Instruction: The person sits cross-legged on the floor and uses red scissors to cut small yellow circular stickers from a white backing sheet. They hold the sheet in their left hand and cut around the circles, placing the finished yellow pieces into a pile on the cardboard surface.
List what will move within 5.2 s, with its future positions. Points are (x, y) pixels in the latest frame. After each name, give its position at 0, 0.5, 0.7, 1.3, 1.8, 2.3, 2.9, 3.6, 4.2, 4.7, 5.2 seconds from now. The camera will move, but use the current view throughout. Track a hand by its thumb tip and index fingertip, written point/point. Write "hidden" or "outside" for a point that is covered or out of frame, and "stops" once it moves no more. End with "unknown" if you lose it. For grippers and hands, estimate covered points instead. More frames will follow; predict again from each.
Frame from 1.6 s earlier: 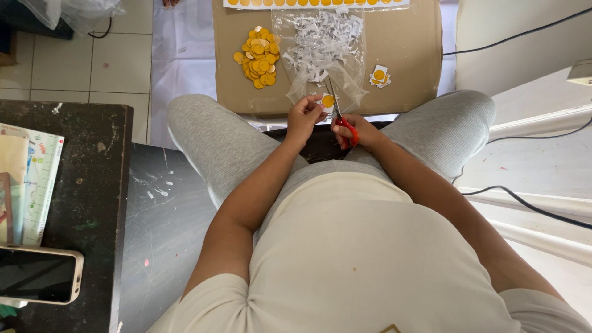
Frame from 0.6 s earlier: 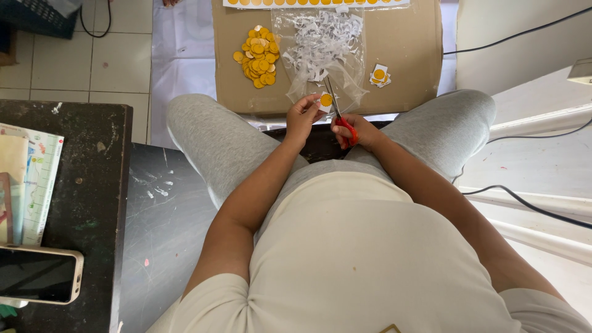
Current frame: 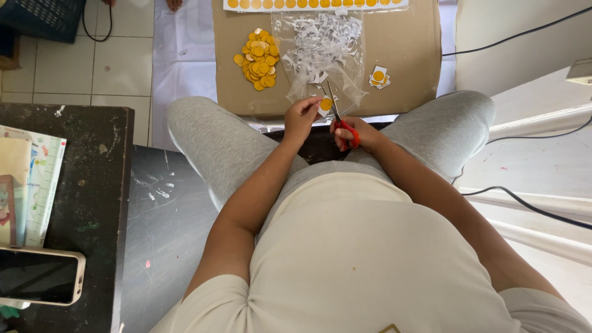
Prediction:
left hand: (317, 105)/(320, 98) (317, 106)/(321, 98) (316, 106)/(321, 99) (318, 107)/(321, 100) (317, 111)/(320, 105) (322, 113)/(322, 108) (320, 111)/(322, 106) (329, 107)/(327, 99) (330, 107)/(329, 99) (333, 107)/(330, 100) (335, 108)/(332, 102)

